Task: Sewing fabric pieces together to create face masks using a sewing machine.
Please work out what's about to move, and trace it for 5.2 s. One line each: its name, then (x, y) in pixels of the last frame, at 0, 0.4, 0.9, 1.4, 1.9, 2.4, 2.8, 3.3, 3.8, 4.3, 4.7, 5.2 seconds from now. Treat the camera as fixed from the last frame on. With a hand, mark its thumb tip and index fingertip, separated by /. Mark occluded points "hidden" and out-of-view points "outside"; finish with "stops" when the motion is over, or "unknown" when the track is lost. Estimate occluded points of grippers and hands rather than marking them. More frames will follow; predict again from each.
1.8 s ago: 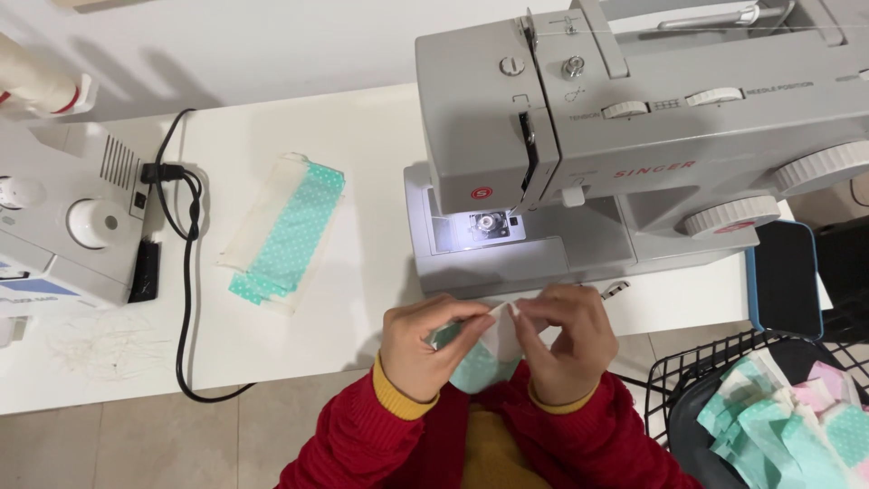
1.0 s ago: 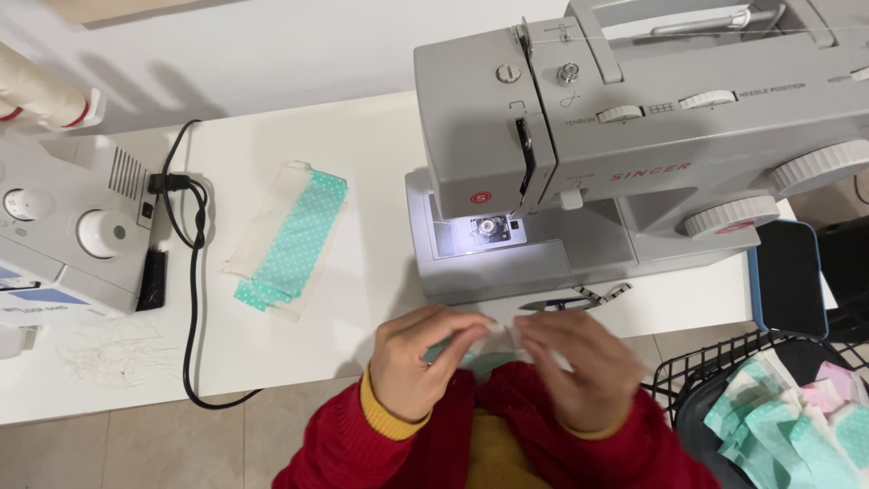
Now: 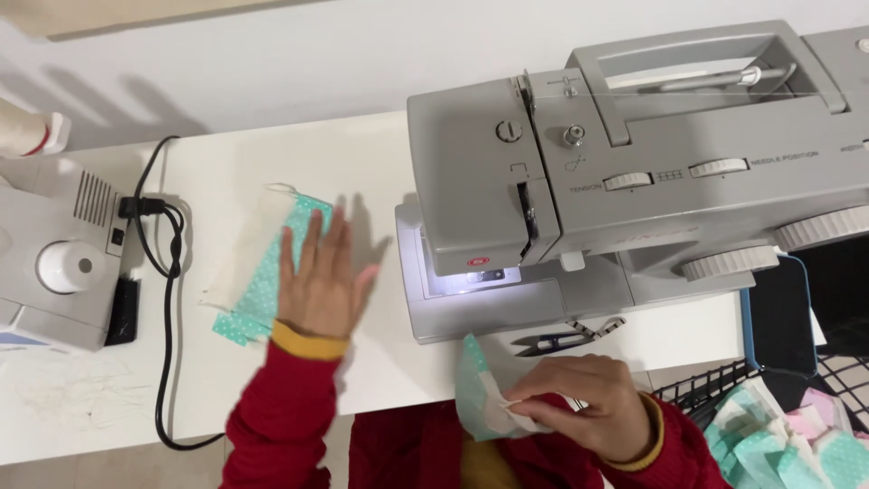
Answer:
teal polka-dot and white fabric piece: (489, 398) (464, 399) (469, 351) (476, 344) (469, 325) (470, 318) (471, 314) (453, 315) (463, 342) (463, 348) (461, 345) (454, 351)
left hand: (389, 282)/(372, 236) (423, 322)/(428, 280) (453, 317)/(446, 286) (473, 335)/(470, 291) (484, 334)/(470, 280) (482, 321)/(469, 280) (482, 321)/(469, 280) (472, 423)/(472, 367) (505, 430)/(504, 396) (496, 416)/(494, 391) (506, 412)/(496, 383) (500, 417)/(491, 391)
right hand: (520, 410)/(518, 396) (509, 409)/(505, 396) (485, 290)/(490, 276) (501, 291)/(504, 282) (519, 277)/(519, 268) (540, 244)/(535, 225) (534, 247)/(533, 222) (522, 366)/(532, 340) (530, 407)/(528, 398) (524, 420)/(523, 412) (526, 411)/(525, 395) (517, 424)/(527, 424)

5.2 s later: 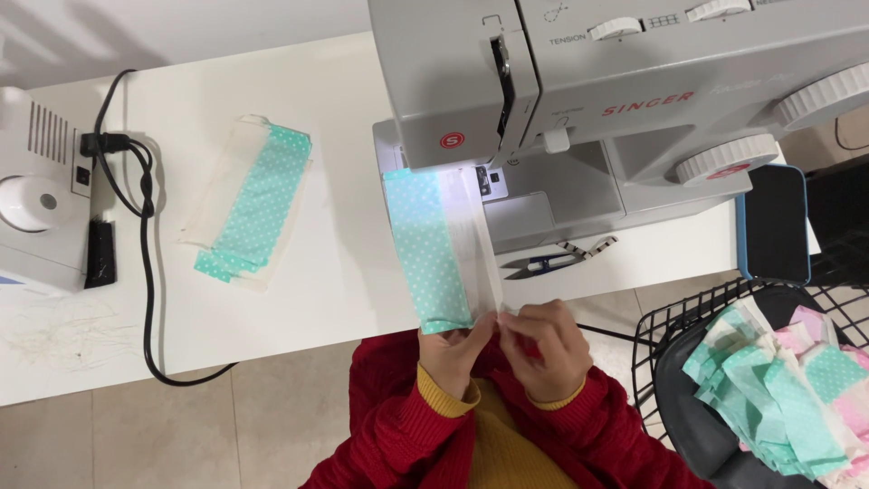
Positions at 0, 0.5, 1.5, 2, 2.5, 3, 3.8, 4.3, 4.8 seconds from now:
teal polka-dot and white fabric piece: (441, 250) (441, 252) (449, 243) (458, 239) (466, 253) (465, 254) (447, 221) stops
left hand: (489, 321)/(480, 298) (477, 326)/(467, 299) (408, 270)/(396, 247) (460, 248)/(471, 225) (475, 227)/(476, 177) (477, 220)/(474, 174) (501, 315)/(514, 281) (499, 297)/(502, 281) (498, 295)/(498, 286)
right hand: (505, 318)/(514, 313) (502, 330)/(501, 319) (517, 322)/(508, 309) (516, 313)/(507, 303) (514, 316)/(507, 299) (513, 317)/(506, 297) (511, 314)/(511, 296) (553, 260)/(558, 241) (603, 165)/(567, 132)

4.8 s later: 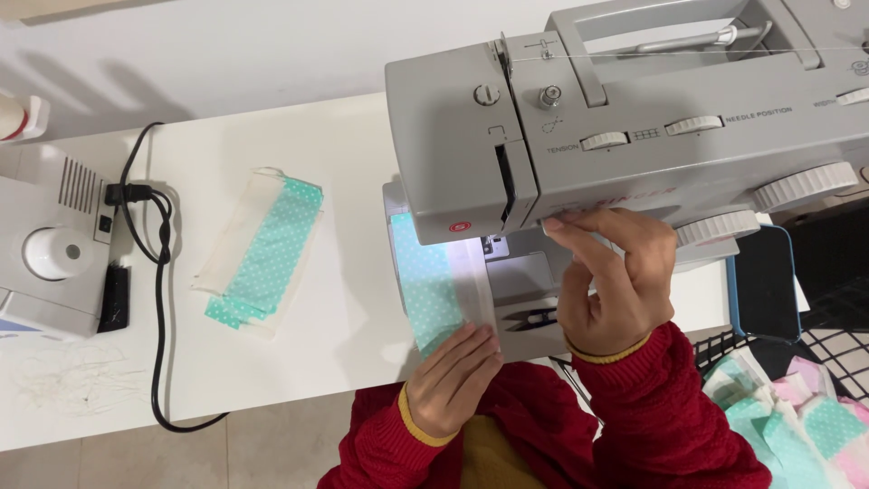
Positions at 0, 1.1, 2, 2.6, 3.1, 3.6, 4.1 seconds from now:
teal polka-dot and white fabric piece: (443, 288) (444, 291) (447, 296) (450, 303) (460, 316) (463, 303) (456, 282)
left hand: (495, 359)/(494, 350) (496, 364)/(495, 357) (499, 383)/(500, 371) (492, 386)/(490, 382) (461, 298)/(460, 252) stops
right hand: (592, 247)/(557, 223) (570, 243)/(541, 233) (574, 284)/(548, 274) (502, 371)/(505, 365) (504, 376)/(506, 371) (505, 361)/(504, 354) (498, 342)/(497, 335)

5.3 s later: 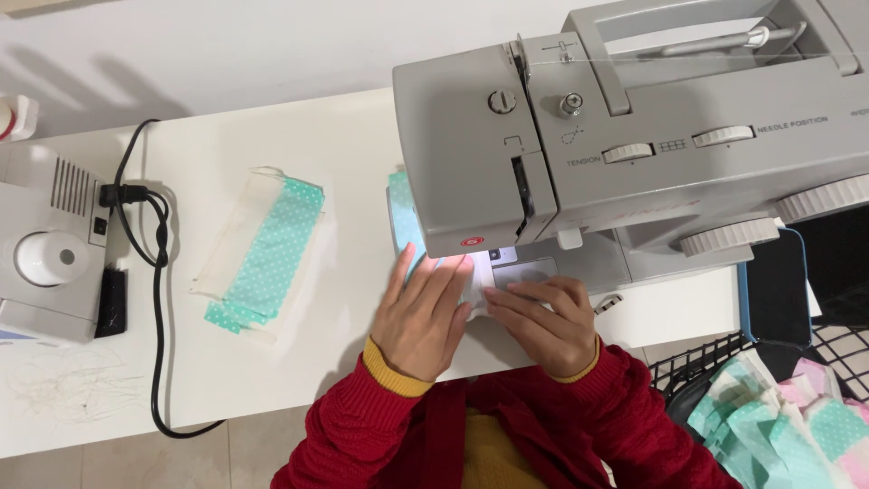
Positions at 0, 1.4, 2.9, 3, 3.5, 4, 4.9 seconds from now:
teal polka-dot and white fabric piece: (448, 265) (434, 262) (409, 230) (408, 228) (401, 218) (398, 209) (394, 195)
left hand: (463, 305)/(464, 259) (468, 319)/(471, 300) (472, 317)/(463, 270) (472, 315)/(462, 267) (470, 302)/(458, 259) (468, 291)/(449, 264) (463, 269)/(448, 258)
right hand: (501, 310)/(498, 306) (493, 308)/(492, 296) (493, 290)/(487, 268) (494, 289)/(487, 265) (492, 274)/(486, 257) (488, 270)/(495, 264) (567, 258)/(553, 241)

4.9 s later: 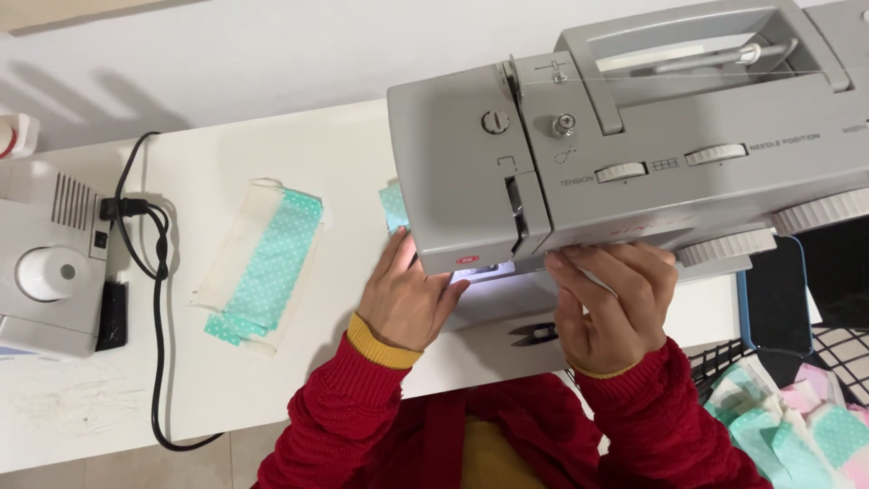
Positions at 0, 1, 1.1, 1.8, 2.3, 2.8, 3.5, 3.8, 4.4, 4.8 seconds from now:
teal polka-dot and white fabric piece: (395, 211) (398, 214) (397, 212) (399, 256) (439, 294) (433, 307) (352, 419) (351, 421) (387, 436) (453, 385)
thread snips with striped ribbon: (535, 333) (535, 333) (535, 333) (535, 333) (535, 333) (544, 347) (410, 374) (412, 376) (450, 377) (544, 359)
left hand: (464, 284)/(449, 273) (463, 296)/(445, 280) (463, 296)/(441, 280) (468, 344)/(455, 290) (413, 252)/(388, 228) (414, 274)/(401, 276) (353, 390)/(347, 402) (359, 390)/(349, 401) (393, 419)/(379, 418) (389, 381)/(385, 379)
right hand: (568, 277)/(553, 261) (593, 303)/(577, 282) (590, 300)/(572, 284) (563, 211)/(546, 194) (568, 224)/(558, 203) (553, 361)/(546, 338) (414, 355)/(400, 391) (413, 354)/(404, 395) (428, 391)/(430, 383) (520, 352)/(534, 348)

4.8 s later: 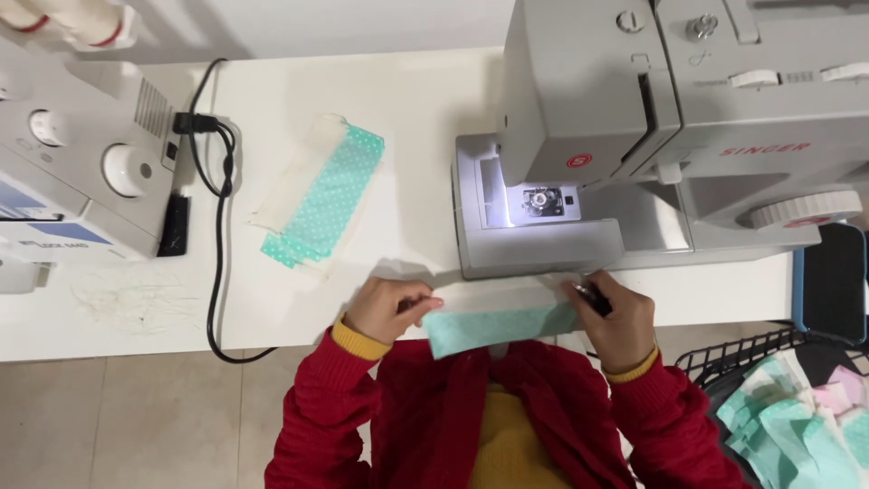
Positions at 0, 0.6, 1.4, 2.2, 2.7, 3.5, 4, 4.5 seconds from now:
teal polka-dot and white fabric piece: (500, 314) (512, 318) (516, 316) (677, 358) hidden hidden hidden hidden
teal polka-dot and white fabric piece: (320, 187) (320, 187) (320, 187) (320, 187) (323, 185) (390, 344) (444, 357) (452, 350)
thread snips with striped ribbon: (592, 296) (478, 318) (450, 304) hidden hidden (565, 309) (618, 333) (618, 333)
left hand: (439, 304)/(434, 304) (424, 304)/(430, 298) (416, 315)/(416, 311) (260, 257)/(270, 239) (294, 249)/(293, 245) (357, 372)/(401, 339) (411, 409)/(435, 374) (466, 346)/(446, 305)
right hand: (568, 288)/(582, 287) (472, 319)/(491, 307) (448, 311)/(466, 305) (669, 369)/(672, 341) unknown

